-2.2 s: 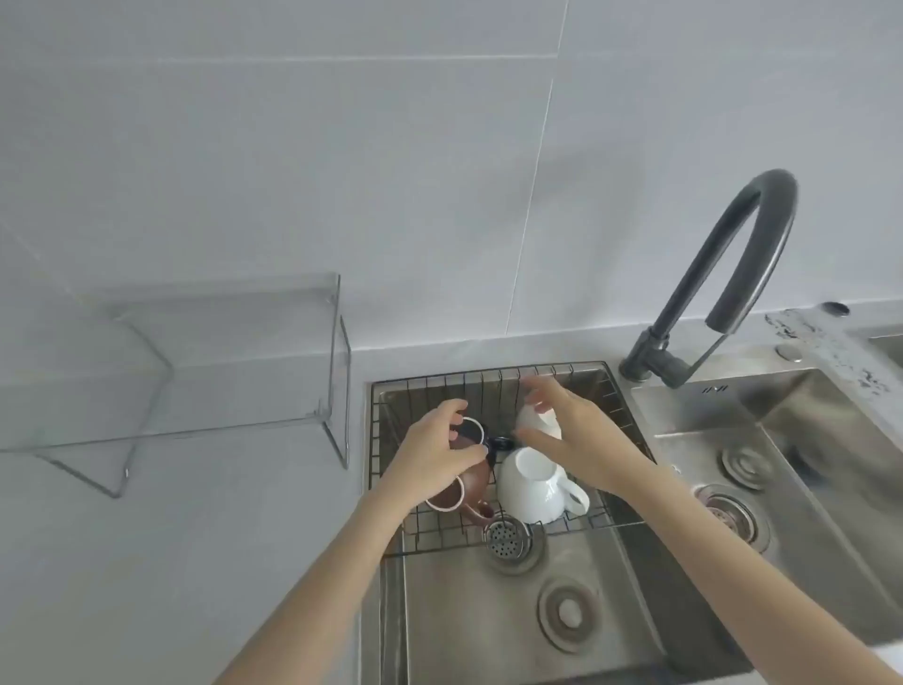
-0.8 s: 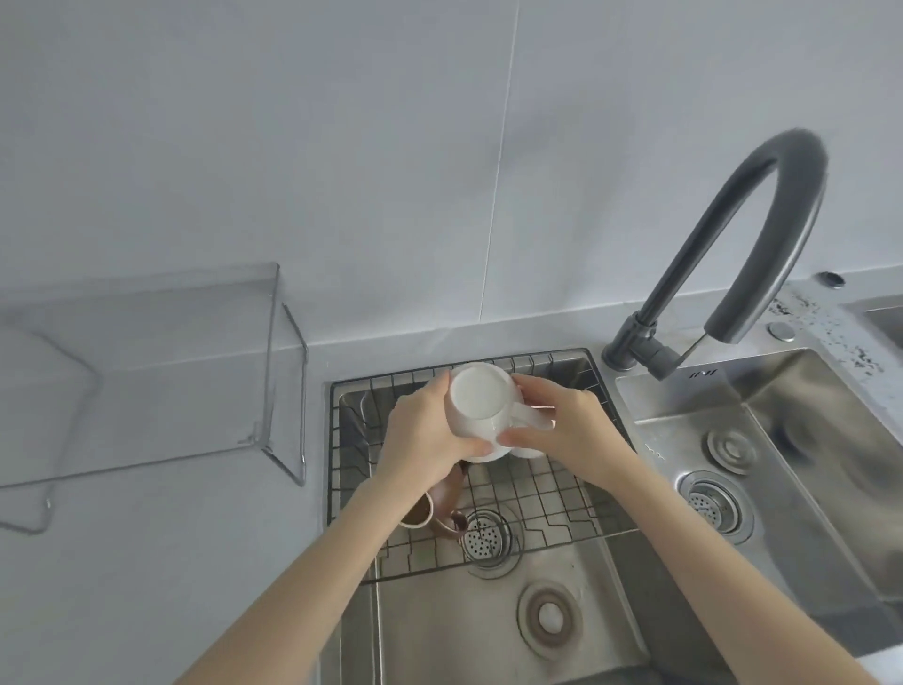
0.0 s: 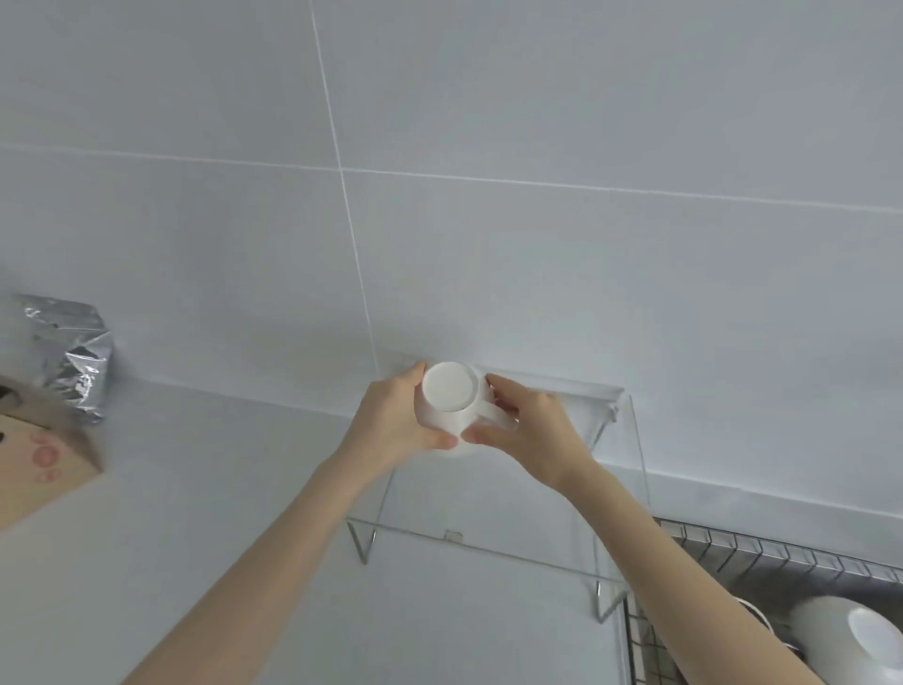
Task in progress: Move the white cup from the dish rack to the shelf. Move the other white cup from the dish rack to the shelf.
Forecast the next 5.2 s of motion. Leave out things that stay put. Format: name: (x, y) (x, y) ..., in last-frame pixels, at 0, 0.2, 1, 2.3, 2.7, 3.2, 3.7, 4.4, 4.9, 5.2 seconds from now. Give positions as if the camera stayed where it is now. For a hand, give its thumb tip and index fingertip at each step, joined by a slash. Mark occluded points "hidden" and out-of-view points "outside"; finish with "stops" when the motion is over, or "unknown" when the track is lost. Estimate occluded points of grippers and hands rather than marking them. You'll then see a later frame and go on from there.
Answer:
white ceramic cup: (451, 400) (439, 395) (430, 390) hidden hidden (426, 390) stops
white ceramic cup: (849, 641) (849, 641) (849, 641) (863, 648) (871, 645) (760, 453) (569, 423) (569, 415) stops
left hand: (459, 444)/(447, 381) (442, 428)/(439, 374) (433, 418)/(421, 362) outside/(829, 594) (895, 676)/(855, 598) (797, 500)/(739, 452) (591, 449)/(547, 422) (590, 431)/(554, 408) (671, 475)/(642, 417) outside/(759, 642)
right hand: (463, 436)/(485, 415) (447, 421)/(474, 409) (439, 409)/(470, 363) outside/(892, 624) outside/(895, 625) (803, 512)/(789, 440) (591, 452)/(580, 403) (591, 435)/(570, 390) (722, 491)/(720, 439) outside/(799, 646)

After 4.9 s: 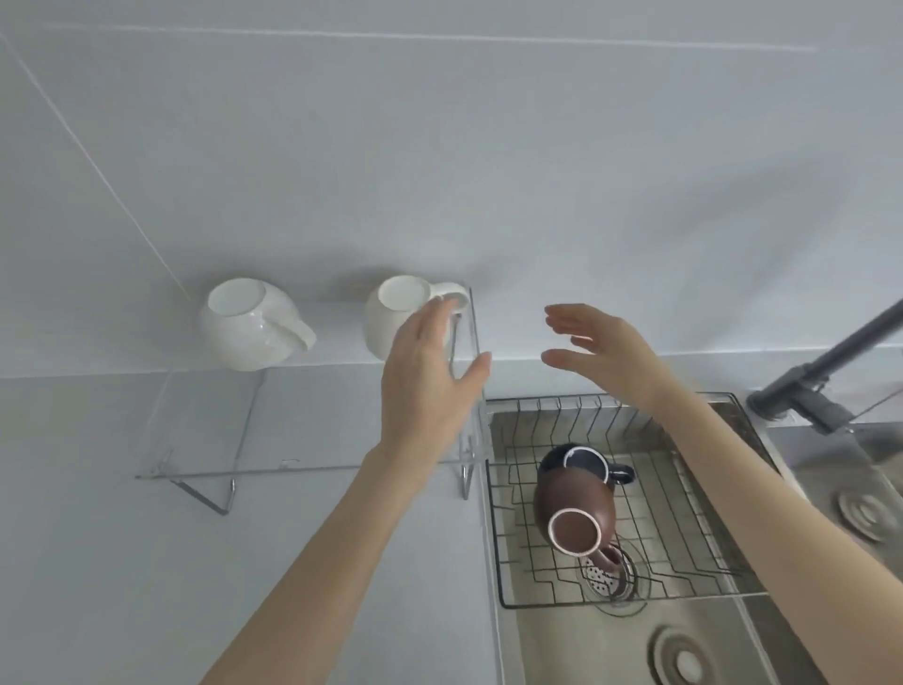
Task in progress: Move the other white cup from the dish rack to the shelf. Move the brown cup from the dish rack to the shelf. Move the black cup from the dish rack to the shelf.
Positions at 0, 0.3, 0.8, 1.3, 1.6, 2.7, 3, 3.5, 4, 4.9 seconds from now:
brown ceramic cup: (574, 510) (582, 513) (569, 516) (598, 479) (522, 365) (237, 413) (230, 413) stops
left hand: (486, 353)/(456, 302) (582, 530)/(586, 478) (565, 543)/(578, 469) (592, 530)/(592, 435) (531, 448)/(491, 312) (194, 453)/(212, 381) (196, 448)/(211, 389) (190, 452)/(213, 392) (292, 418)/(279, 331) (597, 512)/(575, 454)
right hand: (542, 359)/(541, 312) (621, 514)/(622, 472) (602, 575)/(606, 544) (648, 541)/(629, 488) (596, 420)/(586, 378) (272, 396)/(262, 400) (266, 391)/(258, 399) (268, 395)/(261, 399) (414, 330)/(393, 322) (626, 482)/(615, 465)

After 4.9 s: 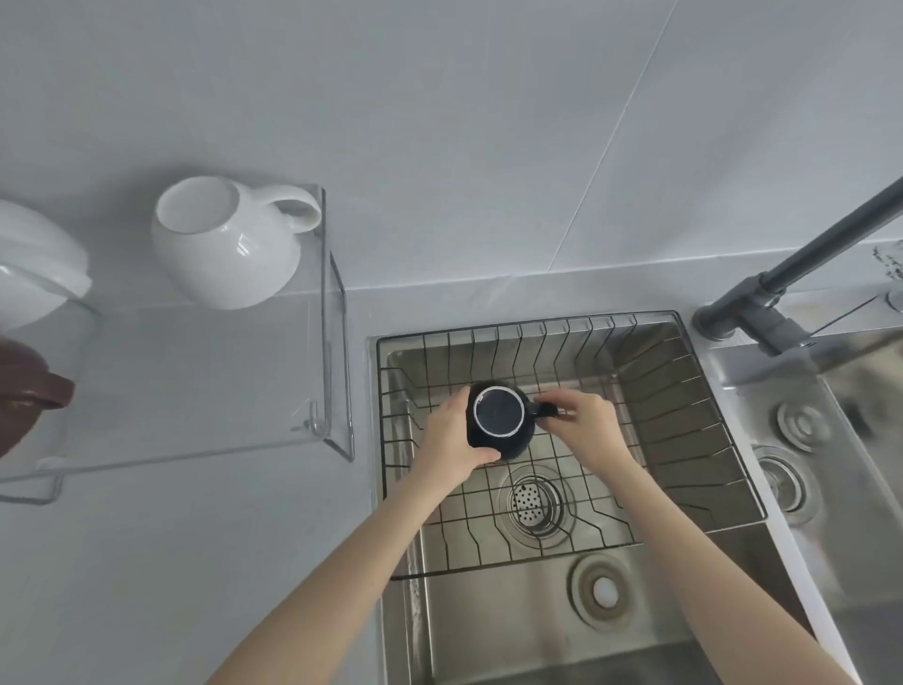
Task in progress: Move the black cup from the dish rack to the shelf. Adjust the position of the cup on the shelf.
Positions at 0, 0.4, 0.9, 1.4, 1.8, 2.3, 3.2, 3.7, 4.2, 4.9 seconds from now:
white ceramic cup: (31, 266) (31, 266) (31, 266) (31, 266) (31, 266) (31, 266) (31, 266) (31, 266) (31, 266) (8, 257)
white ceramic cup: (226, 243) (226, 243) (226, 243) (226, 243) (226, 243) (226, 243) (233, 238) (226, 242) (228, 240) (242, 225)
black ceramic cup: (499, 419) (507, 413) (238, 342) (174, 371) (198, 372) (206, 368) (213, 374) stops
left hand: (505, 459)/(487, 394) (511, 456)/(484, 381) (199, 447)/(187, 307) (117, 442)/(139, 342) (140, 434)/(163, 340) (146, 439)/(166, 346) (211, 267)/(180, 212) (179, 278)/(174, 211) (177, 277)/(176, 210) outside
right hand: (544, 421)/(534, 402) (557, 409)/(551, 388) (343, 321)/(309, 284) (250, 370)/(212, 346) (265, 372)/(245, 338) (276, 360)/(256, 331) (309, 213)/(294, 182) (298, 217)/(292, 203) (298, 228)/(293, 213) (30, 264)/(62, 238)

